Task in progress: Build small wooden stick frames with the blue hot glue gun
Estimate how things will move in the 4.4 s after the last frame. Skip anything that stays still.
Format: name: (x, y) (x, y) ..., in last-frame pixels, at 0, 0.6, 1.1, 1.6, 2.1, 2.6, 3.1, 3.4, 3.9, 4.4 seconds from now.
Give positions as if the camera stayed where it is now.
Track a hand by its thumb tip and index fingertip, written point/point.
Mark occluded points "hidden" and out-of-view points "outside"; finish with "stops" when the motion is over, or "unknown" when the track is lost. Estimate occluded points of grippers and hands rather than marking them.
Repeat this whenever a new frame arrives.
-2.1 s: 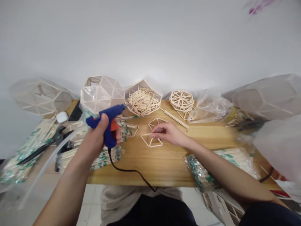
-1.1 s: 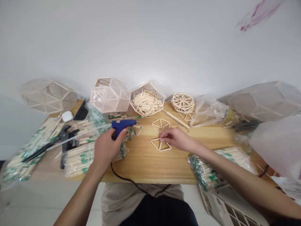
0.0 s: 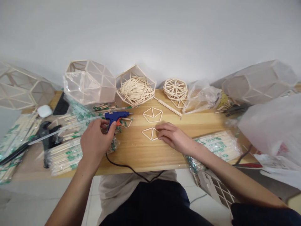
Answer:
blue hot glue gun: (114, 117) (115, 117) (115, 117) (115, 117) (115, 117) (116, 116) (115, 116) (109, 119) (107, 120) (106, 121)
short wooden stick: (130, 123) (130, 123) (130, 122) (137, 133) (150, 142) (148, 145) stops
left hand: (113, 122)/(107, 125) (134, 129)/(131, 127) (134, 127)/(128, 125) (133, 137)/(131, 139) (143, 145)/(142, 147) (115, 126)/(110, 130) (119, 123)/(112, 129) (114, 128)/(108, 127) (113, 128)/(107, 129) (111, 129)/(107, 132)
right hand: (159, 136)/(158, 140) (156, 137)/(155, 139) (155, 137)/(157, 139) (155, 134)/(154, 135) (158, 133)/(155, 135) (158, 132)/(156, 135) (149, 146)/(153, 148) (149, 145)/(152, 147) (128, 128)/(123, 120) (125, 126)/(124, 126)

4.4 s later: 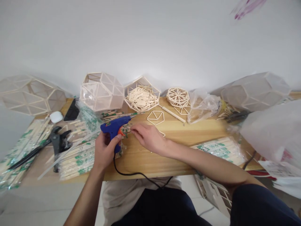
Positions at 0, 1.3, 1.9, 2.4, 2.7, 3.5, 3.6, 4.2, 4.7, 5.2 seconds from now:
blue hot glue gun: (114, 127) (118, 131) (122, 133) (130, 137) (130, 137) (130, 137) (130, 137) (130, 137) (125, 127) (124, 128)
short wooden stick: (154, 150) (154, 150) (162, 134) (156, 134) (157, 135) (158, 135) (157, 135) (158, 135) (166, 132) (162, 138)
left hand: (120, 134)/(115, 137) (126, 134)/(127, 140) (129, 137)/(128, 144) (133, 140)/(133, 149) (134, 140)/(132, 151) (133, 139)/(131, 152) (134, 140)/(131, 152) (134, 140)/(131, 152) (129, 129)/(124, 140) (126, 132)/(120, 139)
right hand: (132, 131)/(130, 131) (157, 147)/(149, 142) (164, 137)/(160, 133) (159, 136)/(157, 136) (158, 137)/(156, 137) (159, 136)/(156, 137) (159, 136)/(157, 136) (159, 137)/(156, 137) (164, 135)/(165, 135) (162, 141)/(162, 141)

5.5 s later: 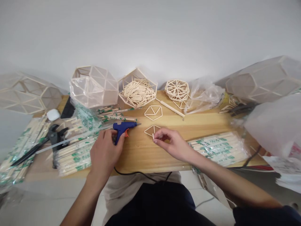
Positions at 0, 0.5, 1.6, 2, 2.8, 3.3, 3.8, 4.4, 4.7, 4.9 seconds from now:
short wooden stick: (153, 136) (147, 137) (144, 137) stops
left hand: (121, 133)/(116, 134) (145, 144)/(146, 141) (142, 141)/(142, 142) (143, 141)/(144, 138) (141, 147)/(149, 138) stops
right hand: (153, 141)/(154, 141) (142, 143)/(147, 142) (152, 137)/(146, 135) stops

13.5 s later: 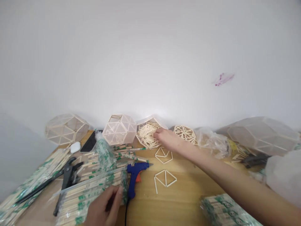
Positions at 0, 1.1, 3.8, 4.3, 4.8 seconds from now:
blue hot glue gun: (135, 170) (134, 171) (126, 169) (135, 167) (135, 171)
short wooden stick: hidden (170, 153) hidden (164, 162) (163, 167)
right hand: (160, 138)/(157, 141) (171, 154)/(169, 154) unknown

